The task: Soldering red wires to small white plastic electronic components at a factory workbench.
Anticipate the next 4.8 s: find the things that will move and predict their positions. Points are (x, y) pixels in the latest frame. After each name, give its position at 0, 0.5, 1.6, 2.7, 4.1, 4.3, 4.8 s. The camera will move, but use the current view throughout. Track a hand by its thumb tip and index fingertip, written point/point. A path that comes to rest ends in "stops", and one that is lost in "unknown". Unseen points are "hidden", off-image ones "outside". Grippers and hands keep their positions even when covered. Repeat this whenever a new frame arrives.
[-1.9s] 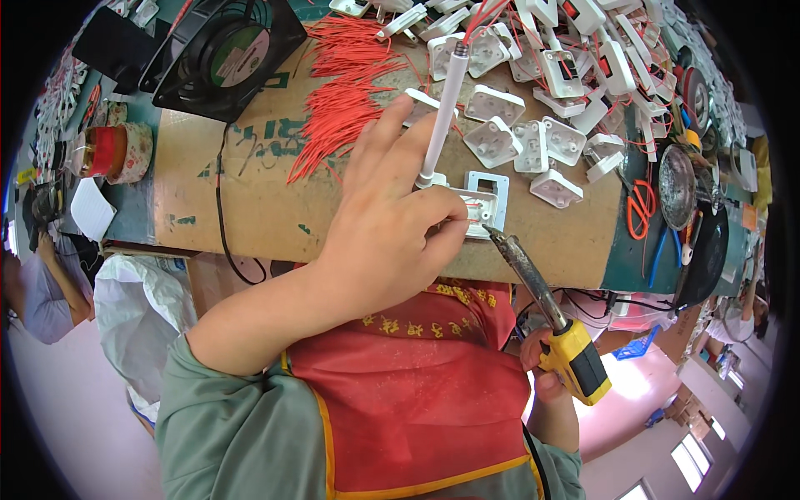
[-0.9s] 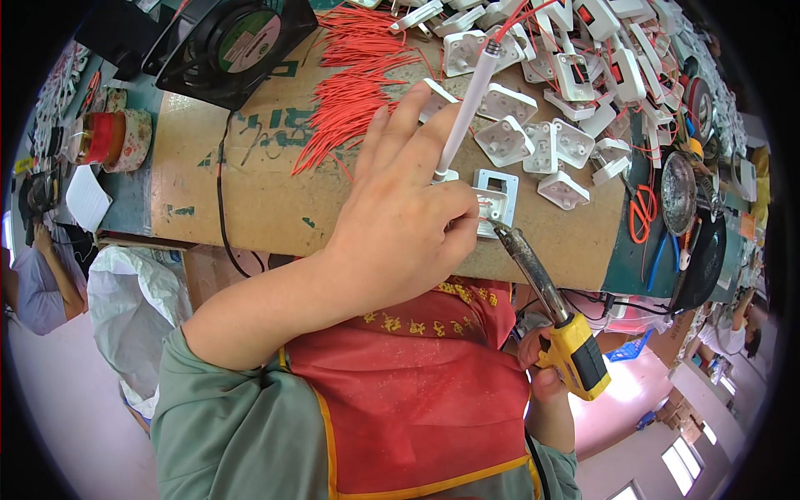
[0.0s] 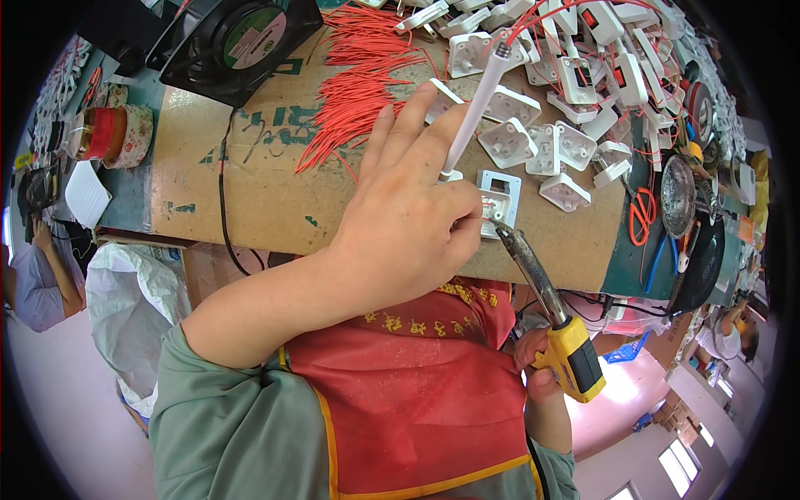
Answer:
yellow soldering gun: (564, 345) (562, 344) (675, 296) (627, 242) (624, 245) (625, 251) (614, 271)
white tube assembly with plug base and red wires: (450, 175) (450, 177) (430, 175) (436, 175) hidden hidden hidden
white plastic plug base: (444, 100) (444, 100) (444, 100) (444, 100) (449, 114) (469, 111) (481, 215)
left hand: (462, 217)/(460, 214) (461, 218)/(458, 215) (450, 218)/(448, 213) (441, 233)/(463, 175) (407, 156)/(451, 129) (438, 133)/(487, 120) (472, 207)/(463, 191)
right hand: (534, 383)/(537, 336) (534, 383)/(536, 326) (653, 299)/(659, 274) (612, 288)/(583, 224) (608, 293)/(586, 229) (605, 291)/(585, 226) (588, 318)/(572, 237)

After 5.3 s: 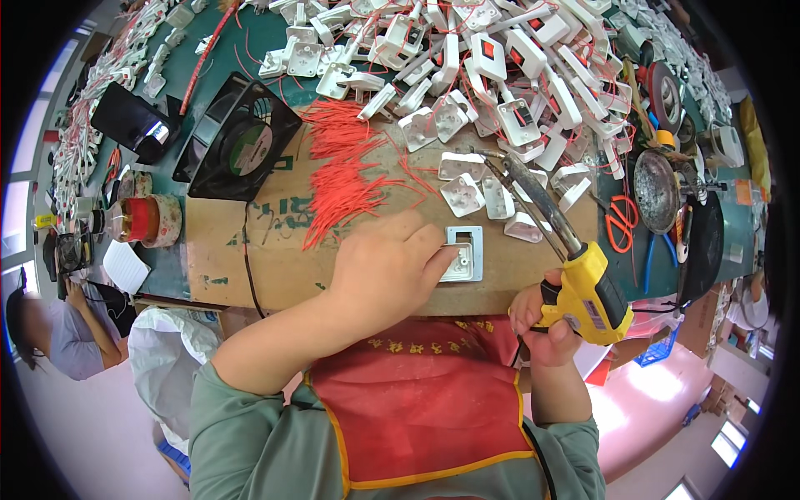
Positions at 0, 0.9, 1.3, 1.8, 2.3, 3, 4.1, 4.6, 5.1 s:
yellow soldering gun: (584, 285) (598, 265) (598, 265) (596, 264) (605, 265) (607, 268) (597, 314) (591, 315) (579, 337)
white switch housing with tube and red wires: hidden hidden (414, 25) (385, 52) (376, 238) (408, 244) stops
left hand: (449, 252)/(433, 246) (408, 31)/(389, 22) (419, 35)/(407, 23) (396, 73)/(369, 35) (369, 249)/(367, 220) (395, 253)/(390, 236) (421, 277)/(449, 257) (419, 292)/(433, 279) (430, 278)/(452, 260)
right hand: (563, 335)/(545, 262) (582, 308)/(560, 254) (579, 309)/(558, 254) (579, 308)/(558, 254) (584, 309)/(566, 251) (588, 310)/(570, 249) (576, 361)/(561, 295) (570, 367)/(554, 299) (562, 390)/(549, 313)

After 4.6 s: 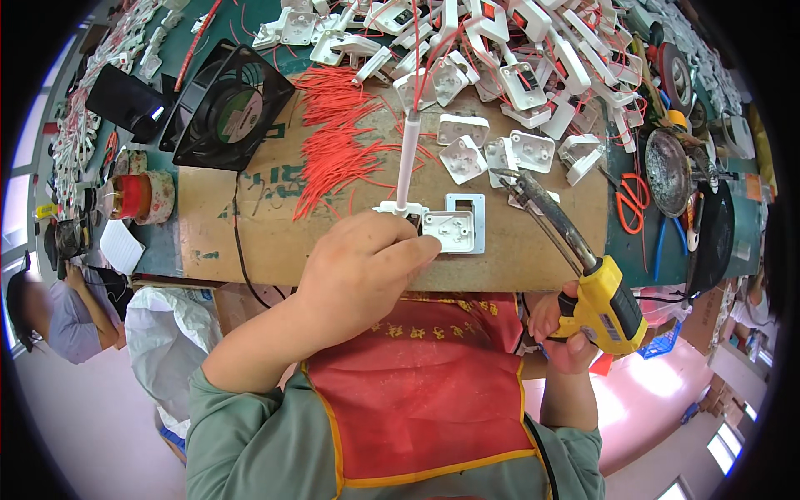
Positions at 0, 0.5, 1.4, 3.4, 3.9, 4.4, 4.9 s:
yellow soldering gun: (604, 297) (591, 320) (587, 313) (598, 302) (618, 308) stops
left hand: (417, 265)/(432, 250) (429, 250)/(453, 229) (436, 240)/(442, 229) unknown
right hand: (580, 353)/(564, 279) (571, 379)/(558, 294) (576, 369)/(552, 307) (588, 356)/(564, 302) (607, 361)/(580, 303) stops

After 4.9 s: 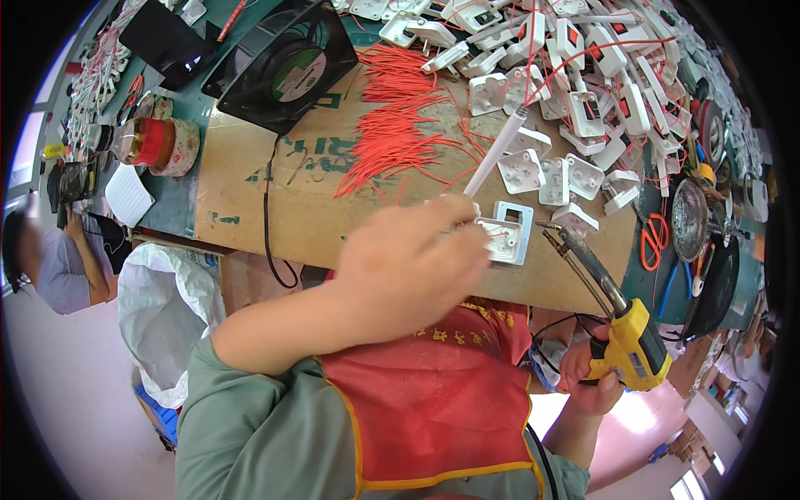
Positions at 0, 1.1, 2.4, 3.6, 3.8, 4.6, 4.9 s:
yellow soldering gun: (631, 337) (623, 335) (595, 341) (571, 338) (571, 338) (590, 343) (591, 343)
left hand: (465, 248)/(478, 239) (431, 229)/(436, 222) (434, 231)/(450, 221) (435, 234)/(449, 226) stops
right hand: (614, 382)/(595, 324) (605, 382)/(585, 323) (571, 390)/(558, 323) (551, 388)/(535, 337) (549, 384)/(533, 347) (565, 389)/(550, 325) (565, 389)/(552, 326)

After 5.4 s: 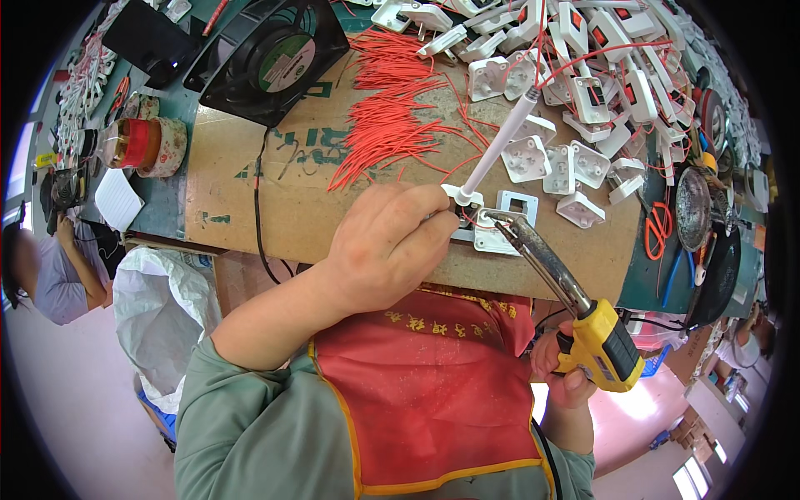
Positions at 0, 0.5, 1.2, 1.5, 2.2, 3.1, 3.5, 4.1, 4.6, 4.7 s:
yellow soldering gun: (599, 336) (599, 337) (600, 340) (605, 337) (607, 341) (573, 350) (567, 347) (564, 341) (570, 342) (572, 342)
left hand: (433, 230)/(449, 220) (433, 230)/(449, 221) (434, 228)/(450, 220) (383, 163)/(377, 141) (398, 137)/(396, 133) (435, 242)/(443, 233) (434, 234)/(442, 227) stops
right hand: (573, 385)/(557, 318) (572, 387)/(558, 319) (574, 388)/(561, 319) (579, 387)/(567, 318) (579, 390)/(567, 320) (545, 398)/(539, 356) (540, 388)/(532, 347) (536, 388)/(532, 335) (542, 388)/(534, 333) (545, 389)/(535, 332)

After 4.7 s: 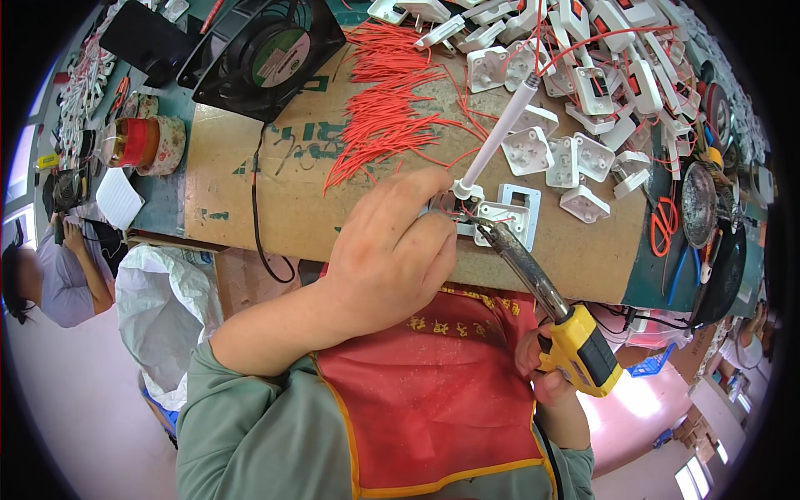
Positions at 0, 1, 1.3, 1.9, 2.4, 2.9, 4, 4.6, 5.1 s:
yellow soldering gun: (576, 340) (577, 337) (582, 340) (591, 343) (595, 342) (607, 339) (624, 343) (603, 361) (589, 363)
short red wire: (459, 219) (458, 218) (459, 218) (459, 219) (457, 222) (426, 238) (434, 237) (495, 222) hidden
right hand: (547, 388)/(539, 329) (552, 386)/(539, 324) (556, 391)/(546, 324) (564, 390)/(556, 324) (567, 389)/(559, 322) (580, 382)/(570, 317) (595, 384)/(588, 318) (577, 402)/(577, 331) (561, 392)/(557, 365)

